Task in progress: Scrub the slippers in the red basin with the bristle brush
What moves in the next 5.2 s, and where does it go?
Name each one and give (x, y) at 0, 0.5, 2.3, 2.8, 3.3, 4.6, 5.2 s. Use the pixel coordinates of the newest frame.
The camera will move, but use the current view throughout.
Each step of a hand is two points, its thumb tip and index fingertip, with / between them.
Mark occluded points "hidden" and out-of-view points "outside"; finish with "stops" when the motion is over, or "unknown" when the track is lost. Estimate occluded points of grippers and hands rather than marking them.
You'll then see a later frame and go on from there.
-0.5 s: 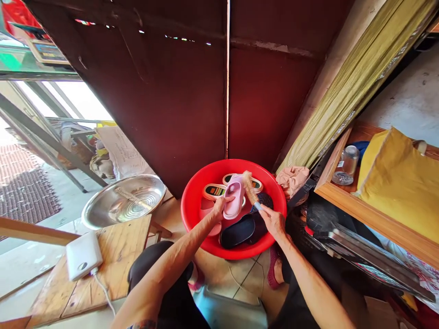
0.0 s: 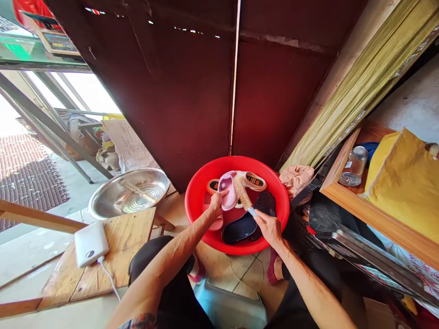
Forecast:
bristle brush with blue handle: (245, 197) (265, 191) hidden (251, 202) (253, 202) (265, 194) (256, 200)
pink slipper: (228, 190) (245, 209) (236, 208) (235, 207) (239, 206) (254, 181) (254, 181)
pink slipper: (213, 218) (213, 218) (213, 218) (213, 218) (213, 218) (213, 218) (229, 208)
left hand: (230, 191)/(230, 190) (248, 205)/(249, 198) (222, 209)/(220, 206) (226, 204)/(225, 205) (234, 203)/(232, 204) unknown
right hand: (255, 217)/(252, 211) (273, 204)/(271, 201) unknown

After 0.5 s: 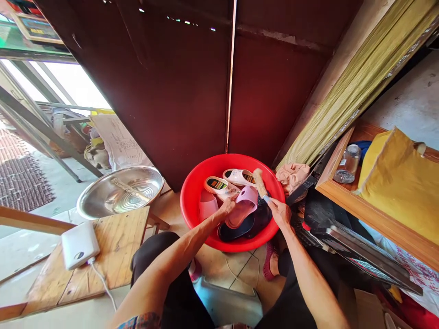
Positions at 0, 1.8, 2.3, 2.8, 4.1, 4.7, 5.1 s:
bristle brush with blue handle: (262, 188) hidden (248, 199) (250, 199) (261, 192) (253, 198) (261, 193)
pink slipper: (242, 207) (237, 202) (235, 202) (241, 202) (256, 179) stops
pink slipper: (208, 207) (208, 207) (208, 207) (208, 207) (208, 207) (224, 202) (234, 200)
left hand: (245, 203)/(246, 196) (219, 207)/(217, 204) (223, 202)/(222, 203) (230, 201)/(228, 202) unknown

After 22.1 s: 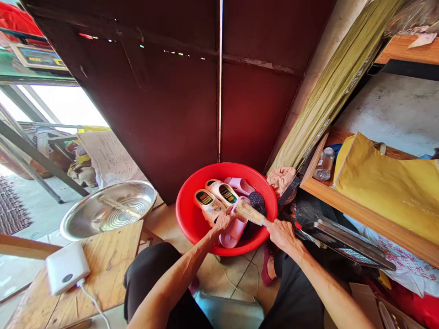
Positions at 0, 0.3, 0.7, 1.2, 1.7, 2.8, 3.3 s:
bristle brush with blue handle: (253, 215) (263, 219) (258, 217) (252, 215) (255, 209) (241, 208) (240, 195)
pink slipper: (235, 226) (236, 225) (234, 226) (236, 225) (239, 223) (230, 206) hidden
left hand: (240, 213)/(240, 209) (241, 217)/(239, 209) (240, 233)/(239, 211) unknown

